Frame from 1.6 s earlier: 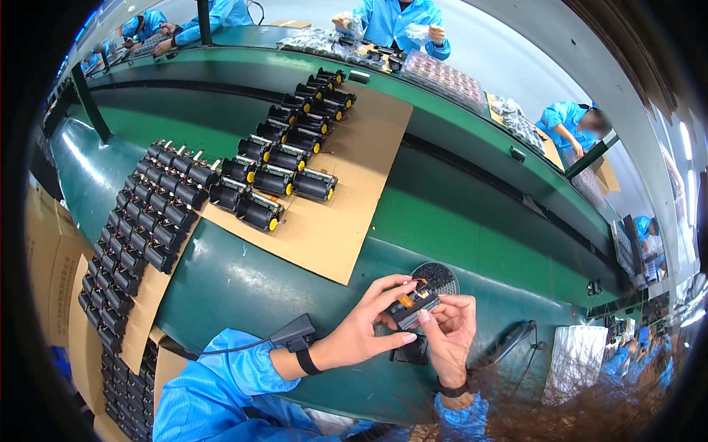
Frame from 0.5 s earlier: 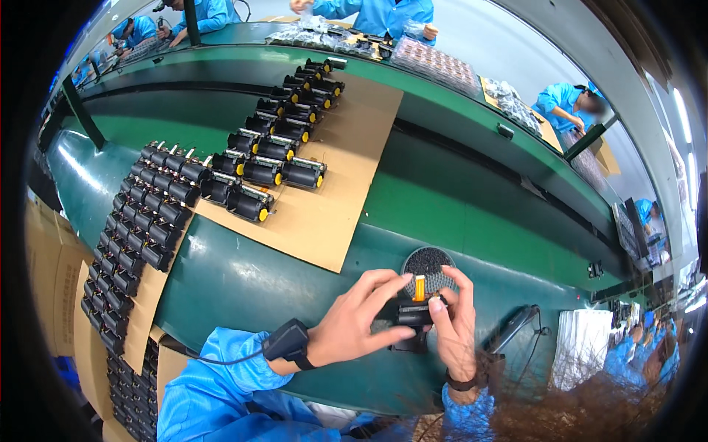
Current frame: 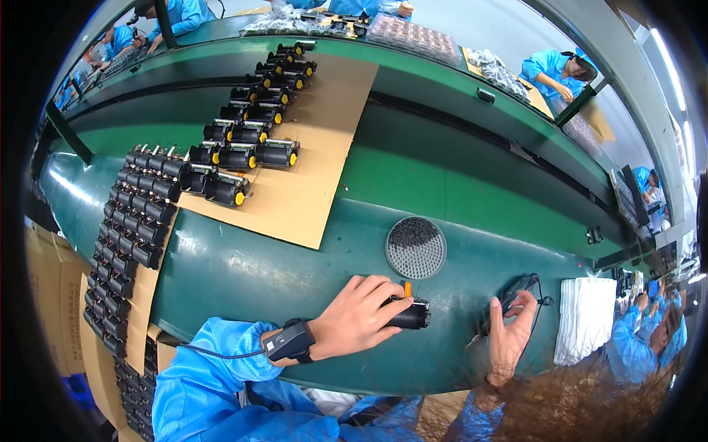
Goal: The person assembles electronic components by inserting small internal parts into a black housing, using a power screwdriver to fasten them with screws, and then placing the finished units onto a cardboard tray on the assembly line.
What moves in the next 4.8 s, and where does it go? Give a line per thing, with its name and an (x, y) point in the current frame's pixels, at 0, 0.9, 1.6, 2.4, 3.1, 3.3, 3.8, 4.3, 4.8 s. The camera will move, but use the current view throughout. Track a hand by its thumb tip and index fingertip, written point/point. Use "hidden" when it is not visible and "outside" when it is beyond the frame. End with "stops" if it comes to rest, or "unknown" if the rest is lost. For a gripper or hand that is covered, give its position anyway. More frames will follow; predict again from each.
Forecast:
black power screwdriver: (503, 304) (521, 265) (480, 243) (508, 306) (477, 316) stops
right hand: (496, 299)/(521, 288) (558, 300)/(542, 231) (526, 274)/(480, 229) (561, 335)/(520, 288) (510, 362)/(479, 310) (505, 357)/(478, 312) (506, 364)/(476, 311) (490, 359)/(468, 315) (502, 368)/(473, 312)

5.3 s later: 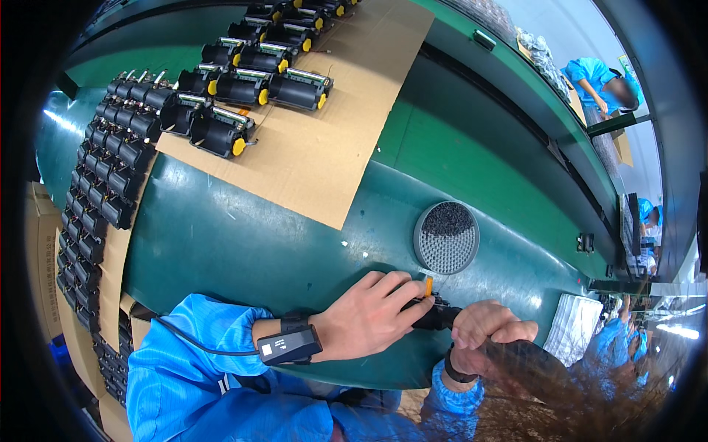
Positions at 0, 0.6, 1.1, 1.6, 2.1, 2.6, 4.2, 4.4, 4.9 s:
black plastic housing with orange ribbon cable: (428, 315) (426, 316) (427, 313) (425, 315) (423, 313) (423, 313) (425, 321) (395, 332) (297, 316)
black power screwdriver: (509, 350) (515, 344) (529, 273) (525, 274) (529, 336) (503, 350) (552, 305) (546, 305) hidden
left hand: (405, 327)/(428, 299) (401, 327)/(424, 293) (402, 327)/(425, 291) (402, 328)/(423, 293) (403, 325)/(419, 285) (403, 327)/(418, 286) (407, 330)/(428, 292) (389, 338)/(405, 293) (311, 319)/(329, 297)
right hand: (515, 401)/(501, 333) (536, 386)/(515, 324) (564, 313)/(532, 245) (553, 314)/(519, 249) (566, 380)/(544, 325) (525, 396)/(504, 337) (583, 327)/(565, 288) (570, 313)/(554, 283) (573, 298)/(554, 270)

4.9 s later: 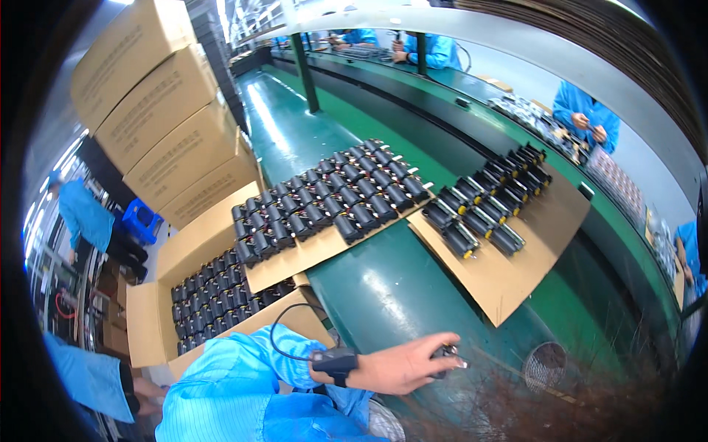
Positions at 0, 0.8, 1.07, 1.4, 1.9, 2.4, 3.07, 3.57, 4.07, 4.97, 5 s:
black plastic housing with orange ribbon cable: (445, 359) (328, 240) (339, 238) stops
black plastic housing: hidden hidden hidden (638, 390) (638, 390) (607, 368) (555, 372) (541, 359) (539, 358) (535, 369) (535, 372)
small part with orange ribbon cable: hidden hidden hidden (631, 381) (631, 381) (631, 381) (615, 377) (606, 368) (538, 379) (536, 372) (537, 373)
left hand: (431, 378)/(459, 366) (330, 254)/(330, 228) (340, 254)/(339, 225) (402, 316)/(415, 294) (507, 411)/(528, 406) (540, 387)/(550, 379) (529, 359)/(538, 365) (516, 363)/(535, 352) (514, 382)/(539, 344) (513, 395)/(541, 361) (512, 397)/(541, 363)
right hand: outside/(602, 419) outside/(604, 421) outside/(600, 426) (590, 403)/(579, 401) (614, 397)/(614, 402) (589, 385)/(609, 367) (616, 386)/(617, 385) (606, 375)/(617, 364) (529, 390)/(551, 383) (523, 388)/(544, 385) (523, 388)/(544, 385)

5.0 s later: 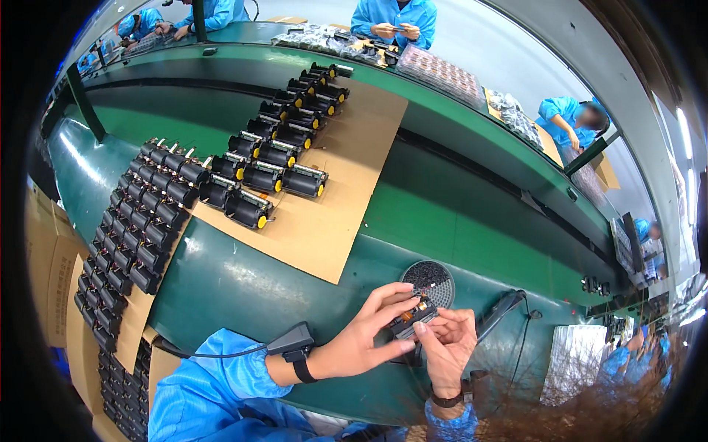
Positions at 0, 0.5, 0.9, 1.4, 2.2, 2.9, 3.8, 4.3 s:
black power screwdriver: (498, 314) (498, 314) (498, 314) (498, 314) (492, 318) (535, 309) (483, 296) (483, 297)
black plastic housing: (412, 316) (420, 330) (421, 329) (419, 349) (416, 350) stops
small part with orange ribbon cable: (415, 315) (421, 316) (424, 320) (428, 334) (420, 335) stops
left hand: (409, 341)/(418, 295) (397, 315)/(413, 310) (404, 336)/(417, 308) (403, 362)/(428, 343) (396, 365)/(419, 341) stops
right hand: (416, 325)/(439, 309) (402, 328)/(423, 300) (440, 331)/(464, 283) (439, 333)/(447, 303) (484, 316)/(520, 298) (572, 319)/(559, 275) (518, 328)/(482, 285) (517, 329)/(481, 285)

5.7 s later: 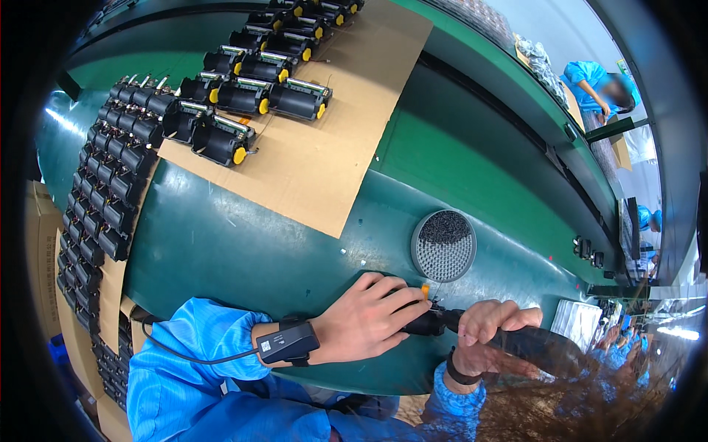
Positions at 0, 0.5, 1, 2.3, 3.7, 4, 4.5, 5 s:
black power screwdriver: (515, 340) (515, 338) (541, 308) (531, 288) (490, 346) (509, 332) (514, 310) (493, 295)
black plastic housing: (424, 322) (424, 321) (424, 319) (425, 319) (418, 320) (420, 319) (418, 325) (363, 312)
left hand: (403, 334)/(426, 302) (402, 335)/(426, 302) (402, 333)/(424, 295) (403, 332)/(423, 293) (405, 332)/(422, 291) (404, 330)/(423, 291) (407, 338)/(427, 305) (341, 328)/(374, 316)
right hand: (535, 379)/(511, 318) (525, 381)/(503, 322) (558, 305)/(552, 293) (539, 274)/(533, 270) (469, 342)/(480, 336) (514, 342)/(512, 317) (533, 292)/(512, 299) (507, 276)/(504, 297)

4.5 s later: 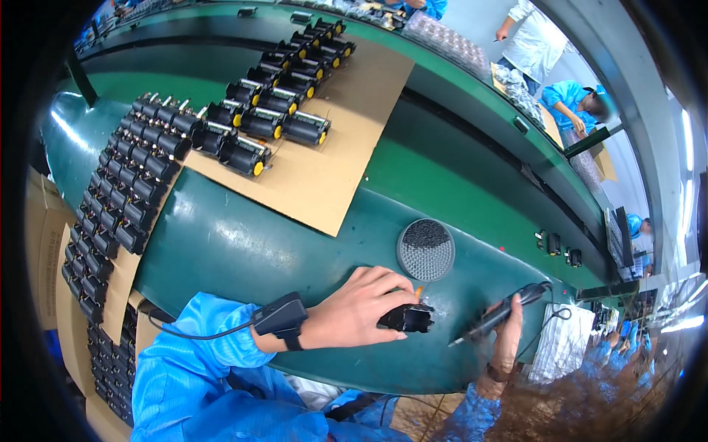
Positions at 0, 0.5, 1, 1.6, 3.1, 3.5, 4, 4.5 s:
black power screwdriver: (501, 313) (480, 302) hidden hidden (502, 307) stops
black plastic housing: (407, 317) (357, 307) (136, 288) (129, 251) hidden hidden hidden hidden
black plastic housing with yellow gear: (552, 243) (552, 243) hidden hidden (392, 282) (388, 268) (393, 264) (396, 260)
small part with orange ribbon cable: (541, 239) (541, 239) (541, 239) (541, 239) (541, 239) (513, 220) (509, 230) (423, 276)
left hand: (398, 331)/(414, 298) (337, 324)/(367, 311) (151, 300)/(124, 265) (141, 263)/(123, 232) (411, 266)/(425, 259) (396, 276)/(407, 246) (397, 273)/(404, 240) (386, 251)/(405, 235)
right hand: (517, 293)/(498, 303) (492, 282)/(491, 304) (495, 289)/(496, 308) (494, 310)/(496, 320) (481, 257)/(491, 228) (516, 224)/(518, 221) (518, 220)/(517, 217) (436, 270)/(436, 243)

